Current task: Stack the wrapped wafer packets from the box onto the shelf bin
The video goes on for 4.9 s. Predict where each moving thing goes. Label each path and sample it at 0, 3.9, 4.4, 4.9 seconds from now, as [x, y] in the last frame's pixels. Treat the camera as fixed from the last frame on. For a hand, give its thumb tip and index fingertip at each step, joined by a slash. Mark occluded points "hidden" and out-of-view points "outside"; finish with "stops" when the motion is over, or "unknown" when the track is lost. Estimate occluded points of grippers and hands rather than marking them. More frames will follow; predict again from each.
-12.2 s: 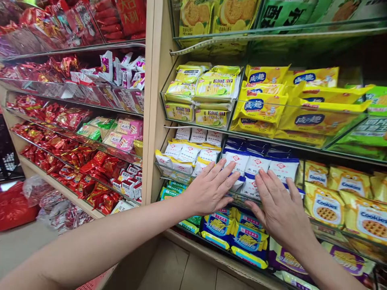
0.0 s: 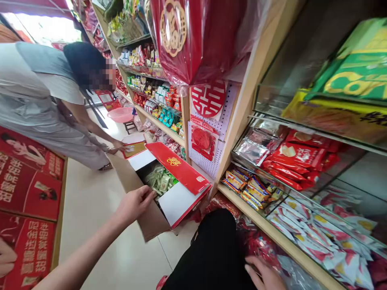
large cardboard box of wafer packets: [162, 187] outside outside outside
left hand: [156, 193]/[152, 199] outside [229, 199]/[238, 168] [255, 201]/[267, 176]

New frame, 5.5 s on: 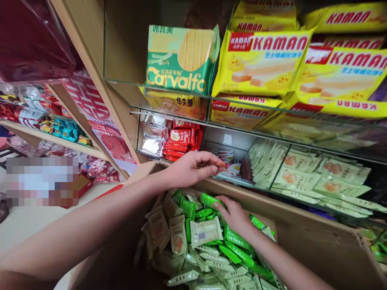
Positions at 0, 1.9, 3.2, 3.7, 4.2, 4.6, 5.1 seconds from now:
green wafer packet: [211, 201] hidden [216, 142] [216, 142] [218, 140] [215, 142] [212, 143]
left hand: [217, 170]/[223, 169] [202, 172]/[207, 172] [205, 176]/[209, 174] [203, 176]/[209, 174] stops

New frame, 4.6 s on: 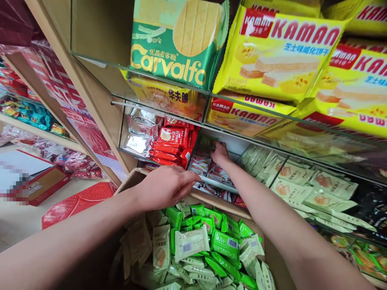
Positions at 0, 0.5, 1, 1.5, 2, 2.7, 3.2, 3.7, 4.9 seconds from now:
green wafer packet: [226, 245] [226, 245] [226, 245] [226, 245] [218, 241] [219, 253] [224, 215] [219, 215] [226, 229]
left hand: [195, 185]/[199, 183] [191, 185]/[198, 183] [189, 182]/[197, 182] [195, 184]/[200, 181] [193, 182]/[199, 180] [193, 181]/[200, 178] [222, 224]/[229, 196] [218, 222]/[216, 201] [206, 235]/[219, 225]
right hand: [212, 151]/[210, 143] [212, 153]/[207, 140] [211, 151]/[204, 139] [214, 154]/[207, 143] [217, 259]/[216, 265] [225, 259]/[218, 240] [226, 223]/[225, 202] [227, 221]/[224, 207] [234, 242]/[235, 229]

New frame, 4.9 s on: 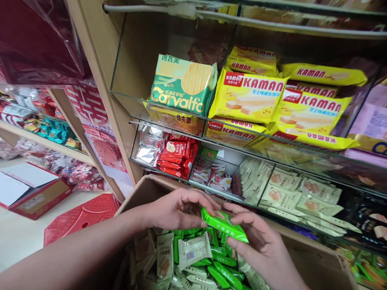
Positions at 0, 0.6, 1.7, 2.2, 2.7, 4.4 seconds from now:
green wafer packet: [224, 226] [218, 227] hidden [210, 152] [206, 153] [210, 154]
left hand: [207, 227]/[217, 218] [206, 210]/[212, 199] [202, 199]/[209, 201] [202, 200]/[208, 203] [202, 200]/[208, 203] [200, 203]/[208, 205]
right hand: [231, 238]/[232, 226] [229, 232]/[229, 212] [208, 156]/[212, 150] [210, 155]/[214, 149] [211, 154]/[209, 152] [210, 153]/[212, 153]

